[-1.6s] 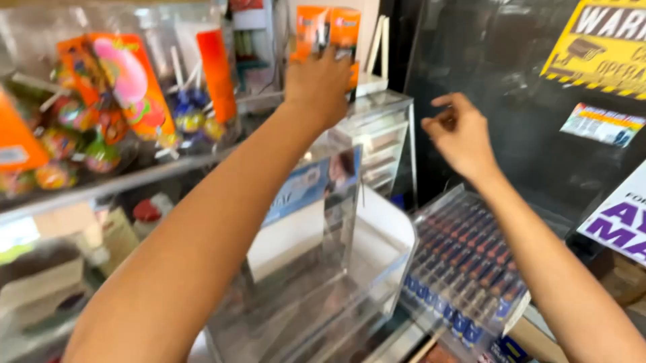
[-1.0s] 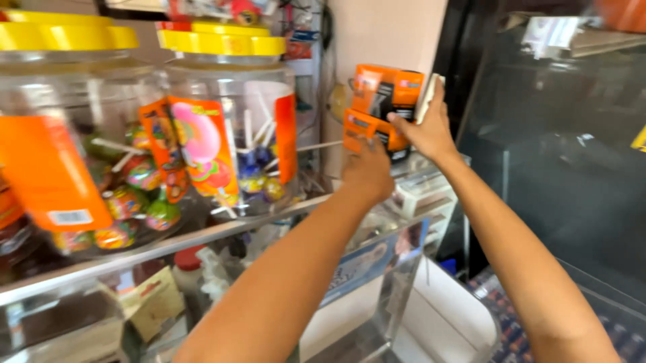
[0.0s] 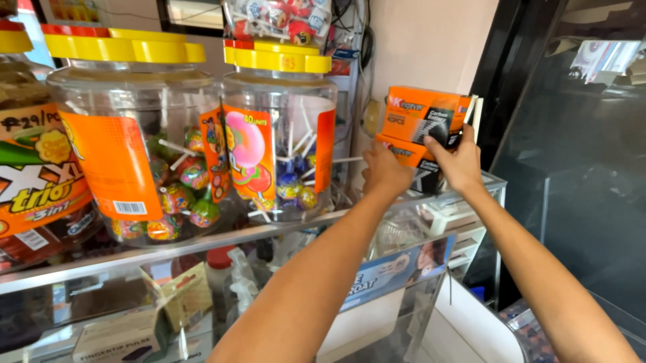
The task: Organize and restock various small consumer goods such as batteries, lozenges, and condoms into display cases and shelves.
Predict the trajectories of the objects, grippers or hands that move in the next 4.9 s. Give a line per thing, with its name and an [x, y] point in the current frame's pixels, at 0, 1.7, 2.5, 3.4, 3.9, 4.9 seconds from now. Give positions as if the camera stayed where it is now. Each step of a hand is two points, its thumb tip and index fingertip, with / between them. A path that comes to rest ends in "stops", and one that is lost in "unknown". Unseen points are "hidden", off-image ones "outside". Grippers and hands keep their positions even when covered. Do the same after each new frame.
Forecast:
stack of two orange Kingever battery boxes: [420, 139] [165, 71] outside outside outside outside
left hand: [410, 165]/[377, 141] outside unknown

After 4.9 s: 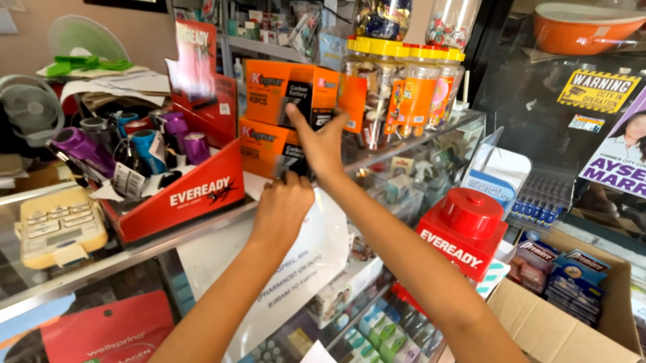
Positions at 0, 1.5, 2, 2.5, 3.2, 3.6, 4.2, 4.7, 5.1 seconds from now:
stack of two orange Kingever battery boxes: [283, 121] [251, 116] [338, 134] stops
left hand: [294, 200]/[295, 189] [288, 185]/[283, 121] [357, 170]/[370, 143] [421, 125]/[411, 102] [463, 84]/[478, 63] [451, 52]/[460, 28] [408, 45]/[411, 16] [400, 42]/[343, 11] [401, 49]/[342, 16]
right hand: [291, 109]/[327, 106] [290, 115]/[280, 107] [343, 132]/[341, 115] [487, 113]/[492, 96] [497, 87]/[508, 71] [478, 60]/[488, 49] [443, 58]/[449, 44] [394, 83]/[408, 54] [377, 100]/[403, 63]

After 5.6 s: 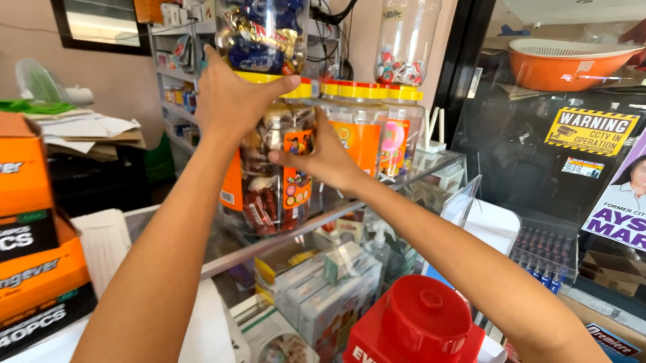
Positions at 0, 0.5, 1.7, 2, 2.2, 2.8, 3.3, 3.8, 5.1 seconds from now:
large yellow-lidded candy jar stacked with a chocolate jar: [264, 161] [242, 165] [247, 175] stops
yellow-lidded lollipop jar with orange XXL label: [355, 136] [355, 136] [355, 136] [355, 136] [355, 136] [371, 148] [360, 161] [355, 167] [316, 161]
left hand: [295, 85]/[200, 47] [274, 83]/[162, 34] [262, 97]/[183, 43] [385, 121]/[401, 72] [399, 129]/[392, 71] [375, 141]/[373, 86] [354, 124]/[360, 83] [345, 110]/[347, 79] [428, 124]/[422, 88]
right hand: [270, 158]/[316, 104] [250, 165]/[301, 104] [263, 158]/[299, 101] [378, 119]/[402, 79] [394, 130]/[418, 91] [381, 134]/[386, 125] [366, 142]/[375, 129] [361, 146]/[367, 132] [425, 132]/[446, 111]

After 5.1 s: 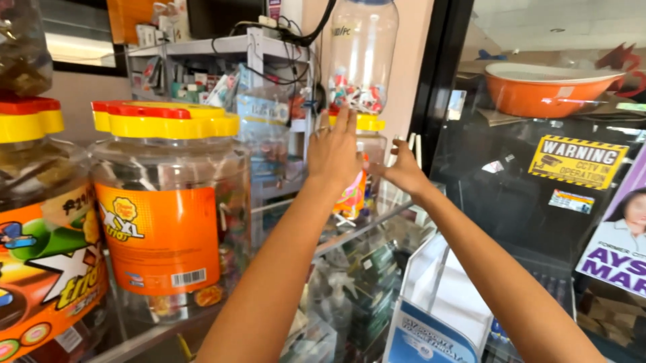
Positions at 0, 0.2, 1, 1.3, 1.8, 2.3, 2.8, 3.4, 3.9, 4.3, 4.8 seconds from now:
pink-labelled lollipop jar stacked with a clear candy jar: [358, 171] [354, 175] [341, 180] [331, 189] [308, 196] [294, 199] [269, 213] hidden hidden hidden hidden
clear acrylic display case of condom packs: [540, 302] [540, 302] [540, 302] [540, 302] [540, 302] [540, 302] [540, 302] [540, 302] [544, 320] [529, 323] [531, 326]
left hand: [361, 158]/[349, 110] [362, 155]/[354, 113] [338, 131]/[339, 119] [319, 134]/[320, 118] [290, 120]/[284, 118] [274, 136]/[271, 105] [585, 253]/[588, 245] [638, 345]/[617, 324] [571, 278]/[561, 264] [540, 273]/[533, 256] [528, 265]/[528, 261]
right hand: [365, 166]/[397, 139] [362, 161]/[389, 136] [341, 166]/[369, 134] [324, 170]/[357, 132] [302, 178]/[340, 132] [316, 196]/[352, 144] [640, 302]/[642, 289] outside outside outside outside

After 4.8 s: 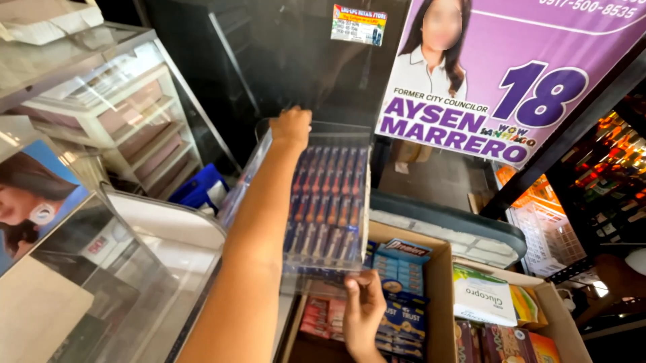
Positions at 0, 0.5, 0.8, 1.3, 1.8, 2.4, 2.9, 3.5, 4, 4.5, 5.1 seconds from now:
clear acrylic display case of condom packs: [313, 200] [332, 211] [357, 209] [378, 226] [380, 219] [379, 216] [409, 233] [457, 260] [470, 287] [461, 295] [479, 302]
left hand: [305, 127]/[306, 122] [335, 128]/[334, 130] [350, 129]/[345, 128] [364, 136]/[356, 135] [368, 130]/[361, 130] [367, 134]/[359, 134] [372, 146]/[363, 146] [401, 194]/[388, 193] [416, 237]/[403, 235] [398, 247]/[386, 246] [405, 260]/[392, 263]
right hand: [349, 279]/[352, 287] [377, 290]/[379, 298] [416, 287]/[416, 293] [466, 294]/[462, 299] [458, 304]/[460, 294] [399, 302]/[366, 284] [467, 318]/[429, 286] [574, 323]/[521, 296] [585, 337]/[532, 313] [570, 340]/[521, 319] outside

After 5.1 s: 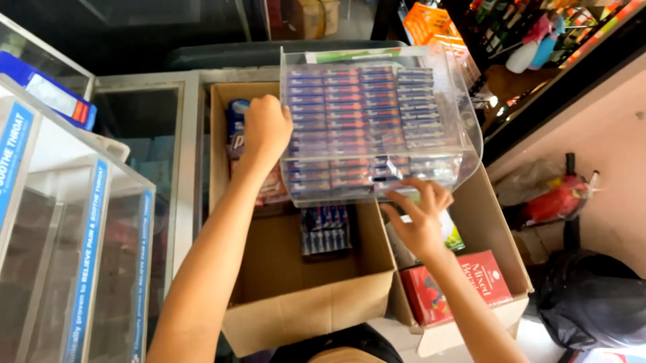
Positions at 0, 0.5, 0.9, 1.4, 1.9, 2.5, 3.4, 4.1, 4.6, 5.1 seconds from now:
clear acrylic display case of condom packs: [371, 126] [372, 127] [371, 126] [371, 123] [372, 124] [371, 124] [375, 132] [381, 128] [391, 121] [316, 14]
left hand: [288, 106]/[278, 113] [289, 106]/[280, 114] [289, 106]/[280, 114] [288, 106]/[280, 115] [286, 105]/[279, 116] [282, 116]/[292, 107] [288, 167]/[281, 147] [293, 161]/[282, 142] [283, 156]/[270, 134] [5, 125]/outside
right hand: [387, 205]/[391, 194] [378, 192]/[380, 181] [379, 191]/[379, 179] [398, 195]/[401, 182] [503, 153]/[487, 131] [482, 169]/[454, 135] [464, 166]/[463, 147] [470, 160]/[463, 145] [498, 150]/[485, 137] [576, 21]/[521, 14]

